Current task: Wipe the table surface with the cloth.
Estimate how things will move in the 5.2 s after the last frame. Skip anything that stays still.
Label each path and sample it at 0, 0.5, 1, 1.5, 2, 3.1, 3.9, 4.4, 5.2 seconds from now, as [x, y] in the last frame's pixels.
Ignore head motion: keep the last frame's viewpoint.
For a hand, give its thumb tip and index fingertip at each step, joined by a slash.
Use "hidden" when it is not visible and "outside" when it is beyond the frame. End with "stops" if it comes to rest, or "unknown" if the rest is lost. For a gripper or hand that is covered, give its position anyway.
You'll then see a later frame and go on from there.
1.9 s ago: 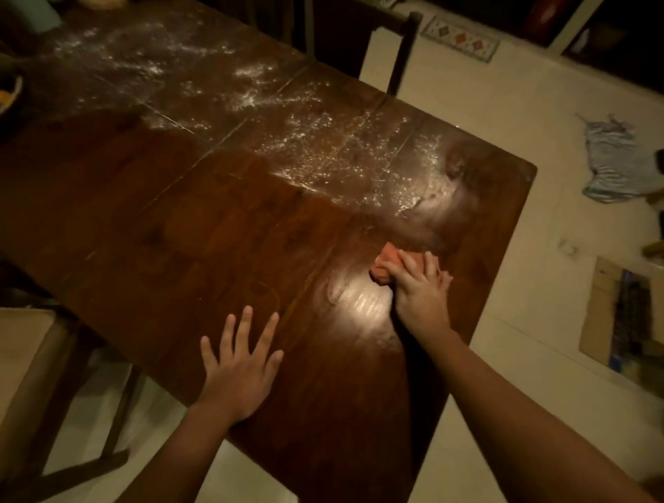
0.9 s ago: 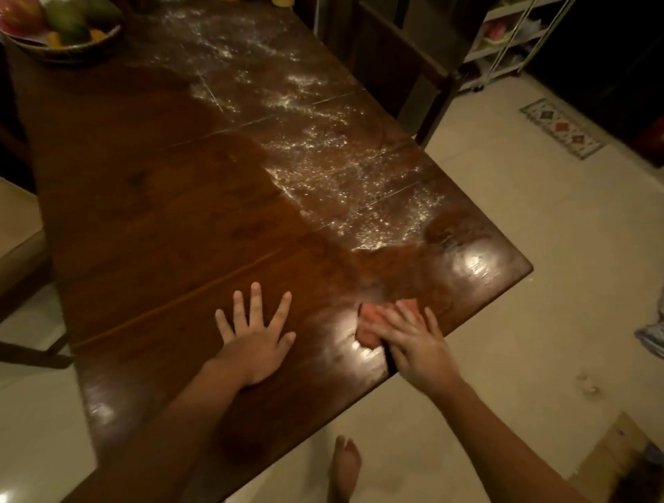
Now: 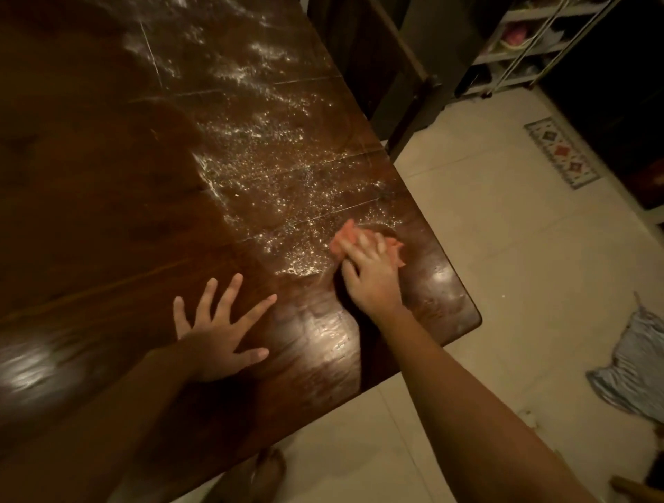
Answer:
pink-orange cloth: [365, 246] [353, 222] [345, 209] [355, 191] [361, 237] [325, 274] [373, 257] [340, 245] [182, 142]
left hand: [271, 355]/[272, 300] [268, 354]/[280, 284] [273, 326]/[282, 278] [276, 322]/[276, 267] [269, 319]/[264, 256] [268, 319]/[239, 247] [275, 321]/[243, 250] [273, 314]/[239, 247] [158, 277]/[139, 238]
right hand: [347, 262]/[341, 240] [352, 242]/[335, 220] [341, 229]/[326, 210] [357, 209]/[335, 197] [365, 263]/[342, 253] [337, 293]/[316, 301] [360, 278]/[348, 251] [321, 261]/[317, 231] [178, 156]/[156, 144]

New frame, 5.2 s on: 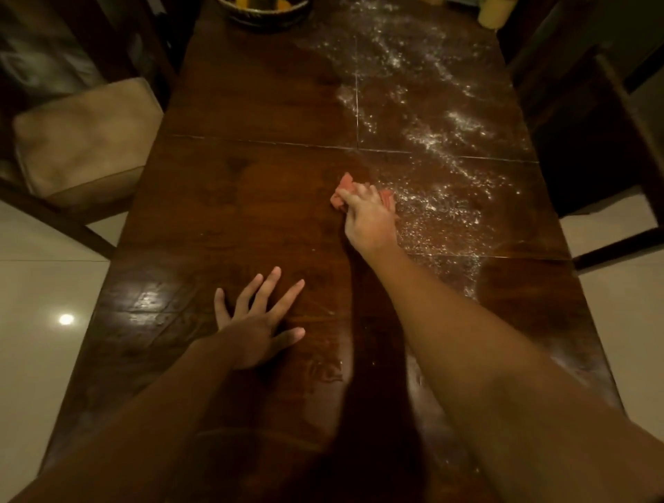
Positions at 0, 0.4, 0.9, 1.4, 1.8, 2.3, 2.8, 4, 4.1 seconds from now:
pink-orange cloth: [361, 197] [351, 193] [347, 262] [427, 330] [490, 319] [519, 308] [467, 435] [399, 301] [407, 312]
left hand: [305, 328]/[302, 284] [305, 326]/[301, 275] [302, 337]/[278, 259] [297, 337]/[285, 260] [420, 342]/[377, 298] [423, 342]/[382, 297] [389, 410]/[381, 364] [398, 456]/[372, 412] [397, 457]/[373, 409]
right hand: [353, 209]/[338, 192] [349, 202]/[329, 191] [357, 277]/[327, 267] [432, 351]/[412, 349] [493, 341]/[471, 331] [519, 328]/[500, 320] [486, 468]/[465, 487] [409, 318]/[375, 315] [422, 335]/[385, 335]

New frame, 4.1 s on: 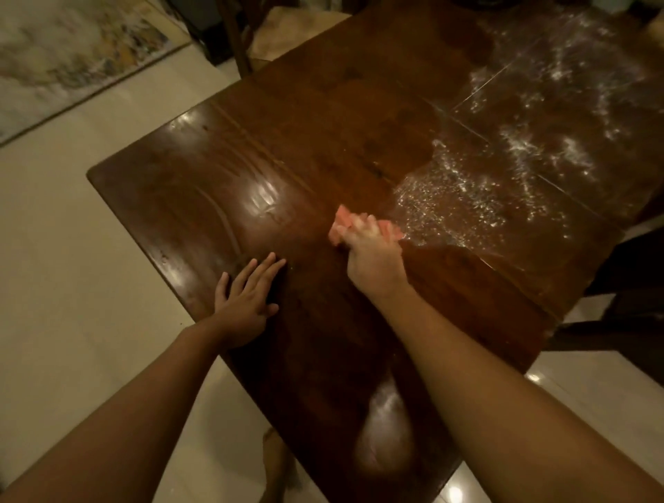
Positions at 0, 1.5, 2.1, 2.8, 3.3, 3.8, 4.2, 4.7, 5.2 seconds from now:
pink-orange cloth: [363, 228] [546, 252] [586, 228] [501, 246] [380, 231] [380, 169] [441, 168] [444, 205] [439, 164]
left hand: [272, 303]/[283, 257] [515, 280]/[567, 248] [566, 250]/[607, 235] [512, 265]/[508, 233] [401, 224]/[369, 212] [396, 168]/[378, 148] [439, 181]/[458, 161] [442, 220]/[458, 210] [438, 175]/[458, 153]
right hand: [360, 253]/[335, 229] outside/[648, 308] outside outside [508, 219]/[507, 195] [508, 219]/[510, 198] [511, 220]/[509, 197] [511, 219]/[511, 197] [507, 227]/[511, 198]

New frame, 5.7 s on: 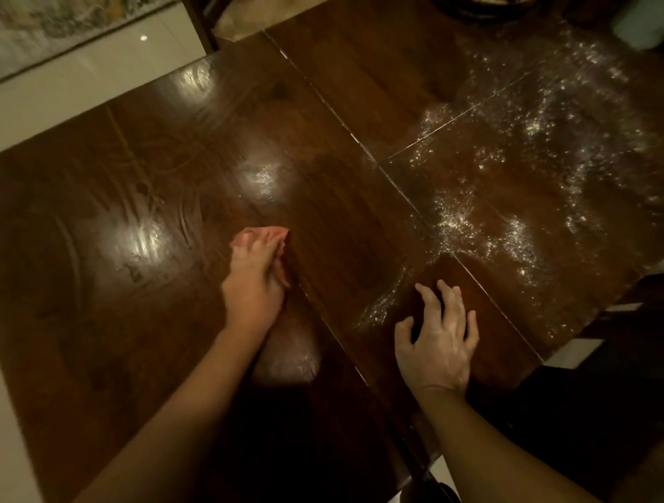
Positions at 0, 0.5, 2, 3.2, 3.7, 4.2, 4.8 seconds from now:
pink-orange cloth: [262, 250] [309, 288] [538, 261] [576, 202] [656, 185] outside [626, 202]
left hand: [273, 271]/[283, 236] [312, 297]/[329, 270] [546, 274]/[563, 256] [581, 204]/[595, 193] outside [640, 219]/outside [610, 217]/[647, 207]
right hand: [409, 322]/[422, 288] [410, 319]/[421, 288] [657, 448]/[625, 433] outside outside outside outside

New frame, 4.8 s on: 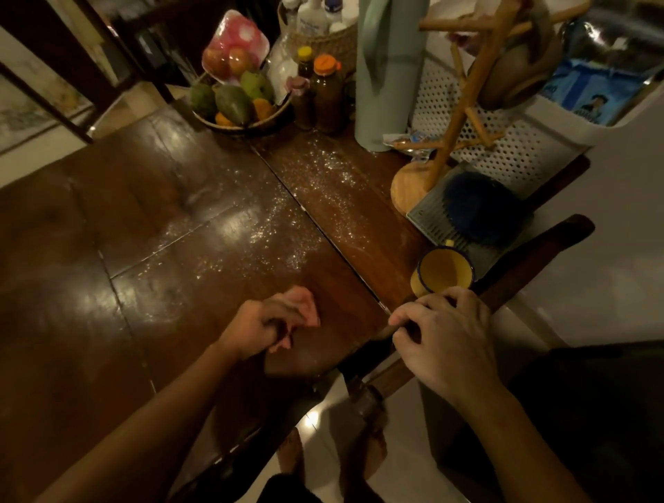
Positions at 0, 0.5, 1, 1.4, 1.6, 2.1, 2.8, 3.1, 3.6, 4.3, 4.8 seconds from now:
pink-orange cloth: [293, 314] [225, 364] [86, 304] [102, 302] [50, 272] [131, 278] [140, 278] [140, 274] [116, 266] [100, 271] [110, 259]
left hand: [280, 328]/[308, 319] [214, 385]/[227, 384] [102, 307]/[94, 281] [100, 312]/[118, 286] [53, 271]/[49, 250] [120, 291]/[139, 274] [153, 287]/[151, 258] [139, 276]/[126, 241] [83, 233]/[78, 213] [58, 286]/[59, 262] [127, 262]/[124, 243]
right hand: [394, 328]/[393, 321] [281, 295]/[280, 288] [246, 329]/[262, 291] [246, 320]/[263, 290] stops

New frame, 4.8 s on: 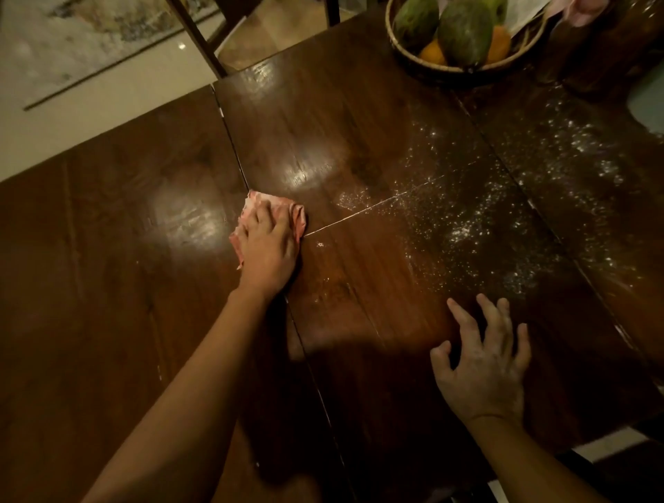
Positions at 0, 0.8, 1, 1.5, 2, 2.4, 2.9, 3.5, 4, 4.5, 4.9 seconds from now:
pink-orange cloth: [269, 225] [384, 177] [386, 237] [340, 339] [374, 281] [339, 278] [425, 181] [443, 118] [502, 95] [528, 114] [572, 139]
left hand: [289, 233]/[283, 207] [389, 199]/[416, 168] [371, 257]/[411, 248] [344, 370]/[372, 348] [365, 313]/[400, 283] [344, 300]/[370, 271] [425, 200]/[450, 183] [457, 119]/[467, 111] [514, 98]/[524, 90] [529, 128]/[559, 105] [570, 154]/[614, 133]
right hand: [448, 345]/[457, 305] [448, 345]/[457, 303] [449, 345]/[457, 304] [449, 345]/[457, 304] [449, 344]/[458, 304] [451, 346]/[455, 309] [541, 338]/[558, 296] [543, 336]/[551, 296] [537, 336]/[549, 295] stops

